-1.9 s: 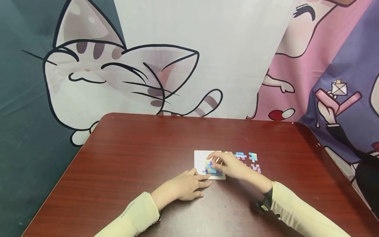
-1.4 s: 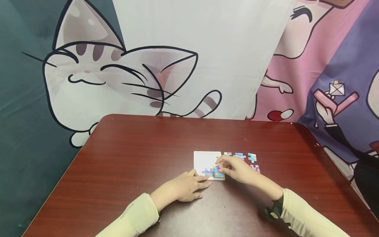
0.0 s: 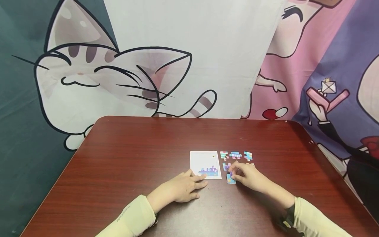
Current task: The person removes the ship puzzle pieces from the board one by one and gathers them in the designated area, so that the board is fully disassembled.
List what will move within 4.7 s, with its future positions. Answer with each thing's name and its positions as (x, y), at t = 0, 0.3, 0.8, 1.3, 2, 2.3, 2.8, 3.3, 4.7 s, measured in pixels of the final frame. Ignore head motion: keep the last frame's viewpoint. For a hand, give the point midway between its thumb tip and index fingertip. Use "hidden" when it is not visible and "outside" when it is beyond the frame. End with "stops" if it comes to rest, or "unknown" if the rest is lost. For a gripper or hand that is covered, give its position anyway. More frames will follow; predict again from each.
right hand: (231, 176) (230, 176) (229, 179) (229, 179) (227, 179) (225, 177) (216, 175) (210, 175) (205, 173)

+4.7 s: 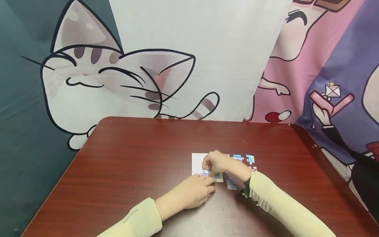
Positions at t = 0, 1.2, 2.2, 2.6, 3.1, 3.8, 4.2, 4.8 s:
blue and purple edge puzzle piece: (206, 173) (207, 172) (209, 172) (212, 171) (219, 173) (232, 177) (237, 181) (242, 185)
right hand: (207, 175) (207, 174) (208, 170) (212, 168) (223, 171) (232, 176) (239, 179) (244, 184)

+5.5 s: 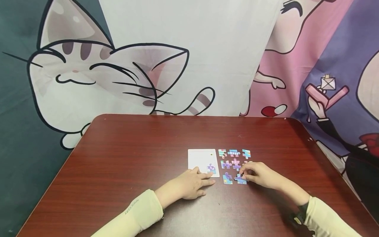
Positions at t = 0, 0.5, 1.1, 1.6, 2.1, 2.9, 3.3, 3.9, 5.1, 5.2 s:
right hand: (241, 179) (241, 179) (242, 178) (241, 178) (241, 178) (239, 174) (234, 172) (225, 166) (209, 169) (209, 169)

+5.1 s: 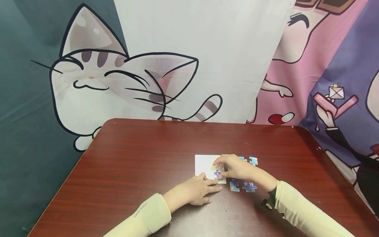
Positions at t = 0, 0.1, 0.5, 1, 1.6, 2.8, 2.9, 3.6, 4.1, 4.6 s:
purple and blue corner puzzle piece: (218, 174) (218, 174) (218, 174) (218, 175) (218, 175) (222, 172) (224, 171) (239, 174) (249, 178) (258, 180)
right hand: (216, 173) (216, 174) (217, 175) (218, 177) (219, 177) (222, 171) (224, 171) (240, 175) (250, 178) (259, 180)

